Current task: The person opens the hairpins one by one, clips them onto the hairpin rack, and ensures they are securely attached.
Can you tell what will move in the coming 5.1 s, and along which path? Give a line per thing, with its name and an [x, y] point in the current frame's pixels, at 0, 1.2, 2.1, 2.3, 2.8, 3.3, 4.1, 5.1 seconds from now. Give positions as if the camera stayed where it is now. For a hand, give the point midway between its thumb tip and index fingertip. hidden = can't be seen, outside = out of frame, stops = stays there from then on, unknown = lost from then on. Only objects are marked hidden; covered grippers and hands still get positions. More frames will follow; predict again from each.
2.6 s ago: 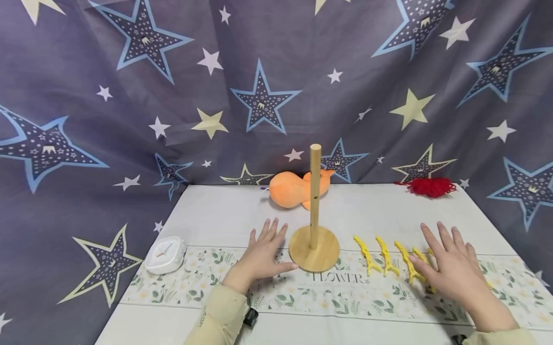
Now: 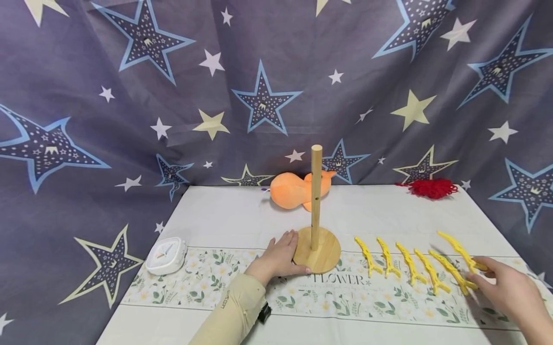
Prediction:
yellow plastic hair clip: [460, 250] [378, 233] [347, 236] [342, 236] [331, 237] [322, 238] stops
right hand: [464, 269] [387, 236] [358, 238] [352, 236] [338, 236] [329, 236] [330, 234] [406, 257]

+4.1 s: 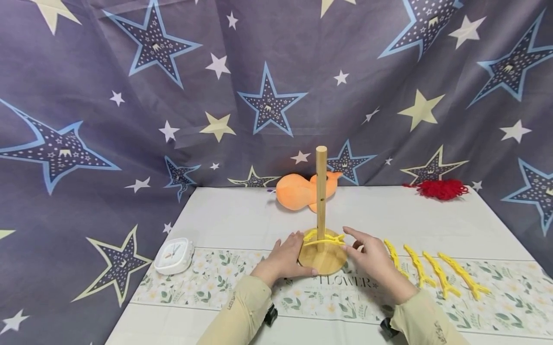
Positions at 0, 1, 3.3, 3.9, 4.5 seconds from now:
yellow plastic hair clip: [463, 274] hidden [461, 270] [453, 245] [421, 232]
right hand: [336, 236] [414, 260] [473, 290] [464, 261] [432, 239]

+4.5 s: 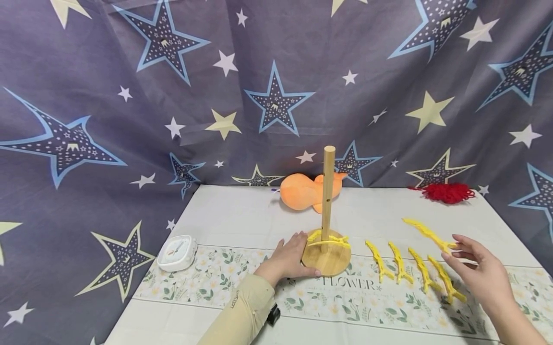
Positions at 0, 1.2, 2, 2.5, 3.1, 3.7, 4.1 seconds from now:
yellow plastic hair clip: [429, 235] [369, 232] [352, 234] [337, 236] [331, 237] stops
right hand: [438, 243] [378, 237] [363, 237] [350, 235] [341, 234] stops

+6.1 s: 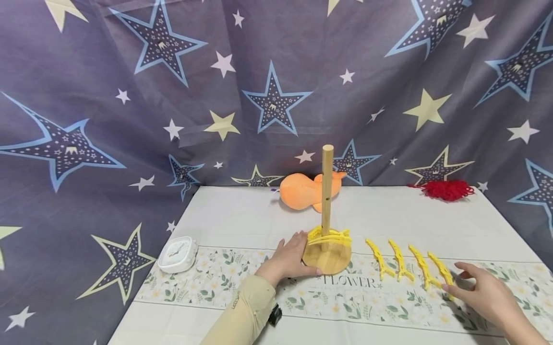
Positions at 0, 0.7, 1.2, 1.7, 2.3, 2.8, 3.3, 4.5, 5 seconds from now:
yellow plastic hair clip: [443, 271] [446, 274] [447, 274] [446, 268] [436, 247] [418, 235] [394, 232] [358, 231] [344, 231]
right hand: [440, 276] [442, 296] [445, 297] [448, 288] [443, 259] [427, 244] [406, 235] [368, 234] [353, 233]

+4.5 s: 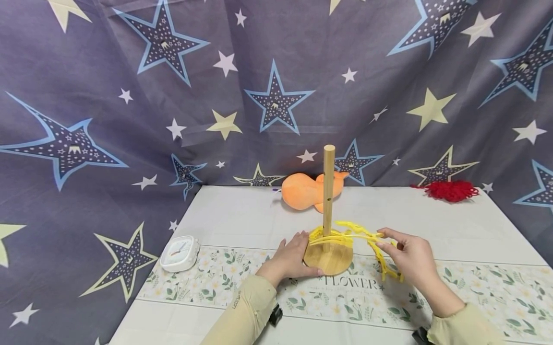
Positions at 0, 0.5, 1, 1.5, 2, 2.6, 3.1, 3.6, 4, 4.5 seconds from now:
yellow plastic hair clip: [359, 232] [345, 232] [335, 231] [332, 232] stops
right hand: [370, 235] [355, 233] [344, 230] [340, 230] [340, 231] [350, 229] [372, 231] [399, 243] [415, 258] [421, 275]

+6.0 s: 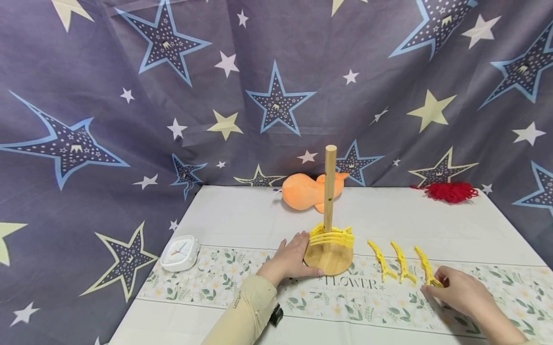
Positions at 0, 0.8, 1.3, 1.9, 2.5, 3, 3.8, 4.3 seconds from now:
yellow plastic hair clip: [427, 265] [423, 248] [412, 237] [395, 227] [378, 227] [371, 225] [355, 225] [344, 225]
right hand: [420, 286] [427, 260] [418, 243] [406, 234] [389, 232] [383, 228] [367, 225] [354, 224]

